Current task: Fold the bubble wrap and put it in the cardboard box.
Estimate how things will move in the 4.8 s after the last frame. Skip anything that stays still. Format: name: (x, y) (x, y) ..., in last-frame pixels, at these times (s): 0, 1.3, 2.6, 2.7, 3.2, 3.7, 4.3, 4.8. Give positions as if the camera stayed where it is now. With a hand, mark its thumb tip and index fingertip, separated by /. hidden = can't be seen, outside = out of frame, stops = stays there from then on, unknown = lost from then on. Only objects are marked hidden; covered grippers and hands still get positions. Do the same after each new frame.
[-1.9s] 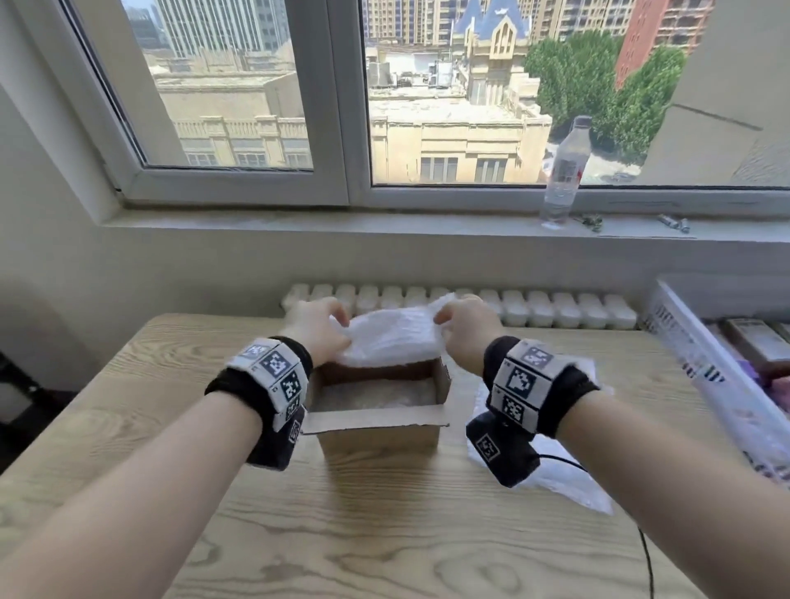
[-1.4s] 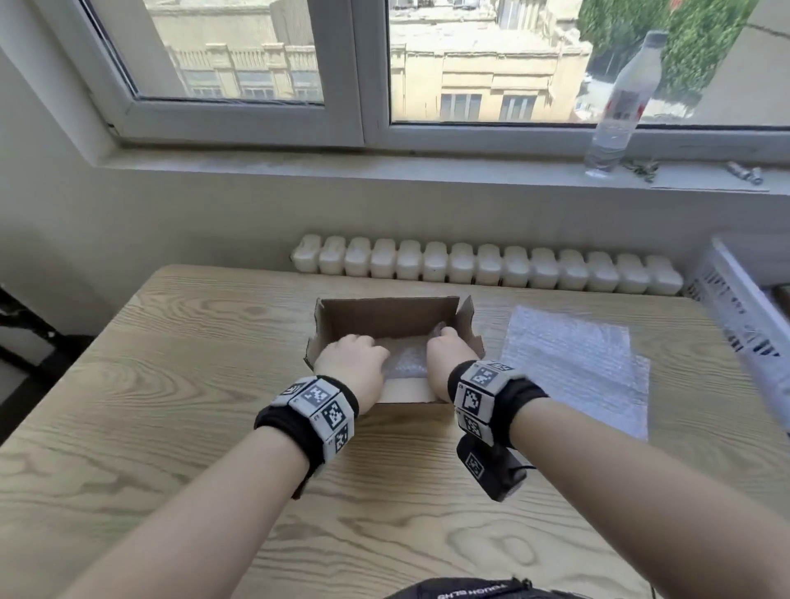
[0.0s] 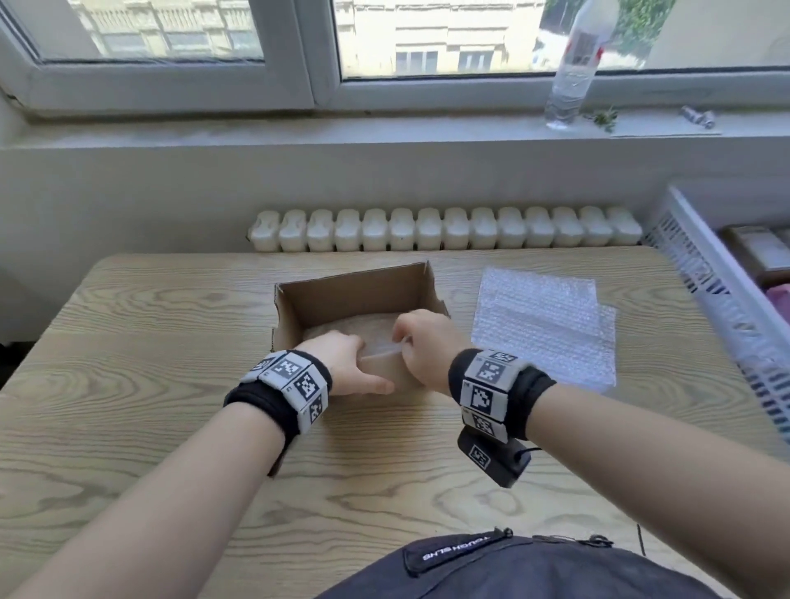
bubble wrap sheet: (374, 340) hidden (389, 358) (389, 358) (389, 358) (389, 358) (389, 358) hidden
bubble wrap sheet: (538, 324) (604, 257) (490, 191) (490, 195) (468, 194) (457, 218) (365, 303) (378, 339)
left hand: (397, 384)/(362, 349) (503, 251)/(466, 215) (411, 168)/(396, 163) (415, 189)/(406, 178) (380, 185)/(373, 183) (384, 193)/(387, 199) (315, 313)/(319, 289) (373, 344)/(352, 332)
right hand: (406, 334)/(393, 333) (587, 223)/(612, 213) (571, 153)/(571, 154) (569, 151)/(568, 151) (553, 181)/(549, 170) (552, 216)/(520, 204) (429, 271)/(413, 267) (407, 337)/(405, 321)

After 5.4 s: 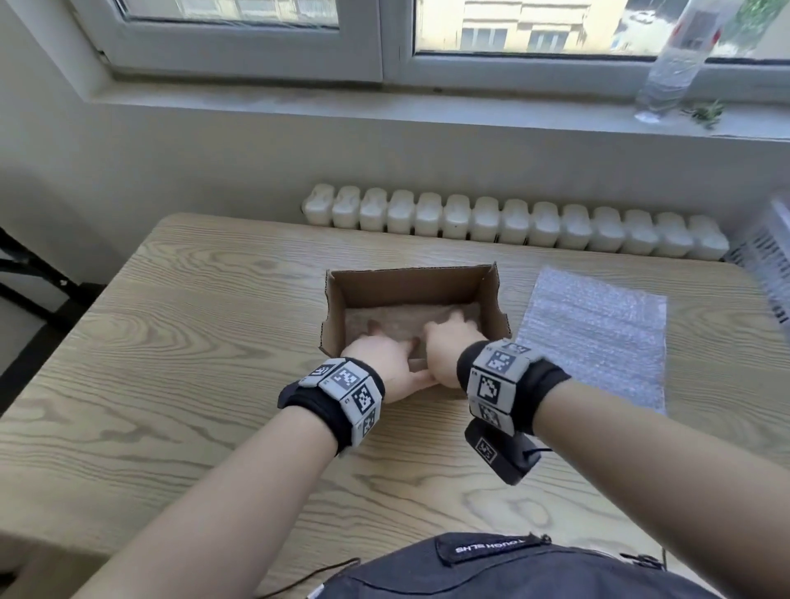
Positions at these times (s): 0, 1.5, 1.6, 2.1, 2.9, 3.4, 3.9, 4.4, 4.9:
bubble wrap sheet: (410, 327) (533, 367) stops
bubble wrap sheet: (595, 336) (595, 336) (595, 336) (610, 339) (628, 209) (606, 224) (619, 172) (562, 189) (541, 189)
left hand: (446, 371)/(412, 343) (532, 301)/(542, 306) (557, 310)/(566, 317) (580, 294)/(583, 249) (537, 146)/(522, 128) (526, 165)/(519, 116) (530, 121)/(514, 145) (485, 127)/(448, 123) (472, 189)/(463, 147)
right hand: (436, 361)/(431, 338) (600, 380)/(601, 400) (619, 414)/(635, 430) (693, 320)/(658, 316) outside/(782, 96) (749, 139)/(746, 96) (767, 87)/(772, 83) (680, 152)/(710, 114) (619, 184)/(637, 136)

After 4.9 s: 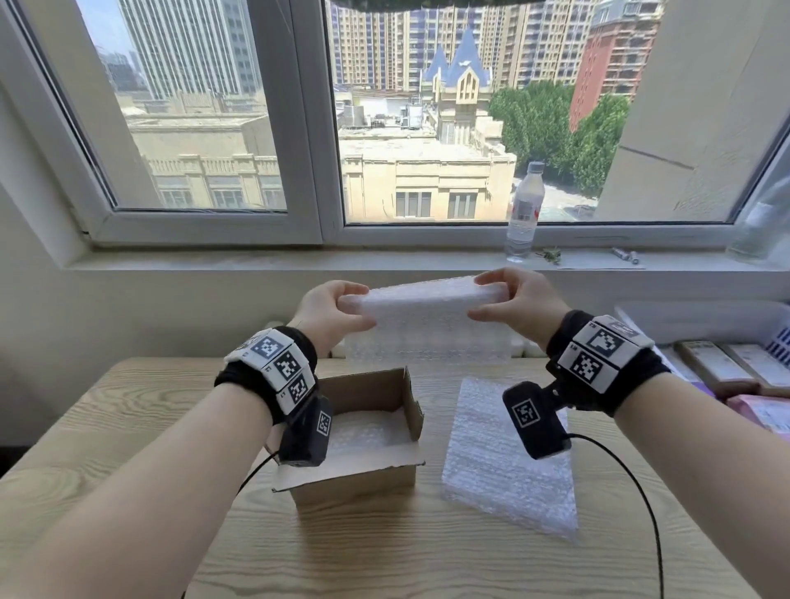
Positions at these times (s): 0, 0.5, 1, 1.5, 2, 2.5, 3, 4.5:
bubble wrap sheet: (425, 316) (382, 332) (358, 418) (343, 430) (344, 431) (339, 427) (362, 427) hidden
bubble wrap sheet: (509, 457) (509, 457) (509, 457) (509, 457) (509, 457) (509, 457) (509, 457) (495, 355)
left hand: (376, 320)/(368, 293) (332, 319)/(320, 330) (339, 419)/(340, 413) (374, 453)/(345, 442) (389, 482)/(349, 451) (386, 481)/(352, 438) (383, 455)/(350, 428) (464, 372)/(433, 310)
right hand: (465, 311)/(470, 282) (433, 323)/(445, 289) (395, 406)/(386, 393) (379, 438)/(376, 418) (366, 444)/(370, 426) (356, 438)/(370, 413) (382, 422)/(379, 432) (545, 316)/(528, 321)

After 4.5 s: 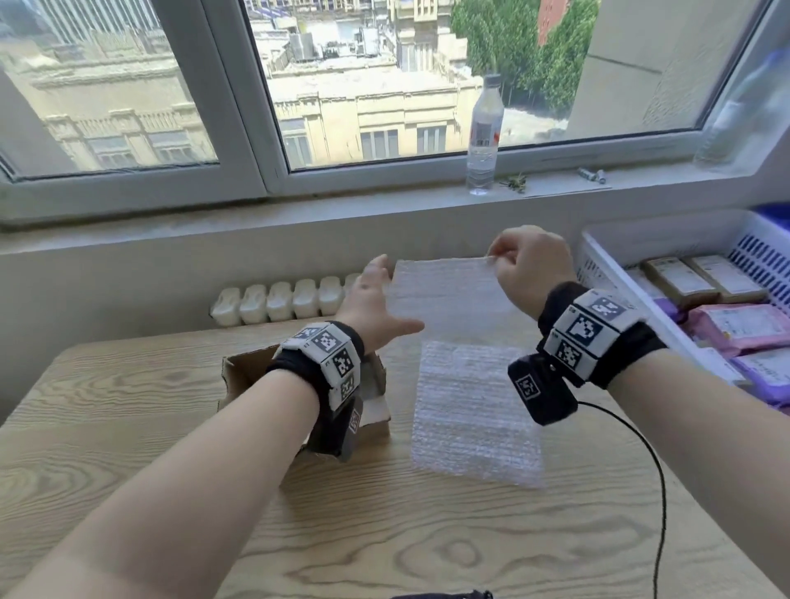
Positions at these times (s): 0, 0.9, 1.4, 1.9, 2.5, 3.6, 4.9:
bubble wrap sheet: (451, 300) (372, 283) (378, 284) (370, 294) (360, 286) (317, 382) (317, 393)
left hand: (422, 321)/(385, 257) (314, 225)/(328, 203) (280, 238)/(288, 240) (306, 257)/(299, 246) (287, 275)/(301, 269) (271, 380)/(287, 355) (322, 398)/(311, 394)
right hand: (502, 251)/(485, 259) (442, 234)/(445, 252) (468, 248)/(452, 243) (429, 225)/(431, 240) (427, 264)/(423, 250) (359, 359)/(352, 354) (335, 402)/(336, 375)

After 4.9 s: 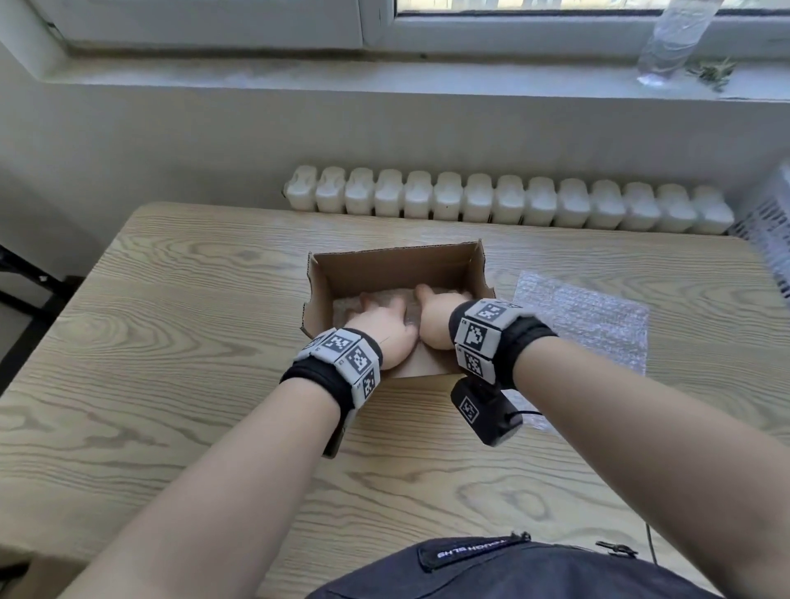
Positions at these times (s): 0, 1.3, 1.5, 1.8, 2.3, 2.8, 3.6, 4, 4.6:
bubble wrap sheet: (401, 311) (434, 309) stops
bubble wrap sheet: (583, 340) (583, 340) (583, 340) (593, 375) (666, 251) (588, 177) (558, 172) (565, 156) (560, 159)
left hand: (406, 318)/(391, 309) (539, 310)/(538, 273) (576, 324)/(581, 300) (578, 327)/(581, 306) (574, 199)/(533, 101) (478, 19)/(478, 45) (455, 117)/(438, 120) (423, 108)/(434, 126) (445, 156)/(427, 111)
right hand: (421, 327)/(424, 294) (585, 377)/(581, 386) (595, 412)/(588, 415) (610, 393)/(595, 388) (747, 179)/(740, 184) (731, 113)/(697, 109) (676, 151)/(696, 114) (690, 128)/(714, 92) (746, 93)/(701, 86)

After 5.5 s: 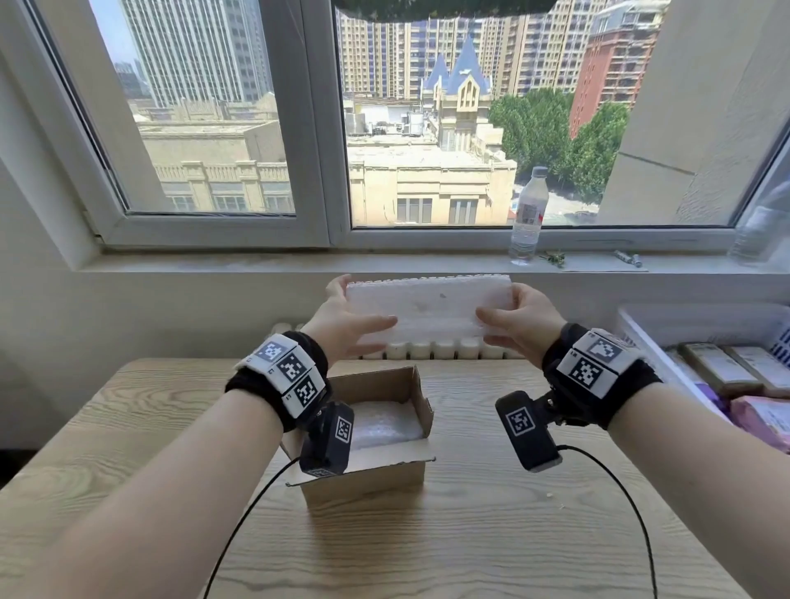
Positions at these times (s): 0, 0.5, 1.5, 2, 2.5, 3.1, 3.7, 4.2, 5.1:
bubble wrap sheet: (430, 310) (427, 313) (372, 417) (357, 418) (356, 415) (347, 416) (347, 417) (351, 417) (357, 414)
left hand: (394, 317)/(359, 276) (379, 320)/(381, 312) (349, 438)/(352, 415) (396, 460)/(375, 413) (399, 462)/(374, 416) (400, 465)/(375, 419) (398, 468)/(372, 424) (397, 471)/(372, 428) (366, 437)/(365, 424)
right hand: (475, 311)/(482, 296) (475, 308)/(484, 300) (416, 427)/(403, 414) (389, 447)/(386, 418) (406, 440)/(401, 424) (384, 429)/(395, 411) (385, 413)/(389, 415) (374, 408)/(380, 420) (381, 446)/(379, 410)

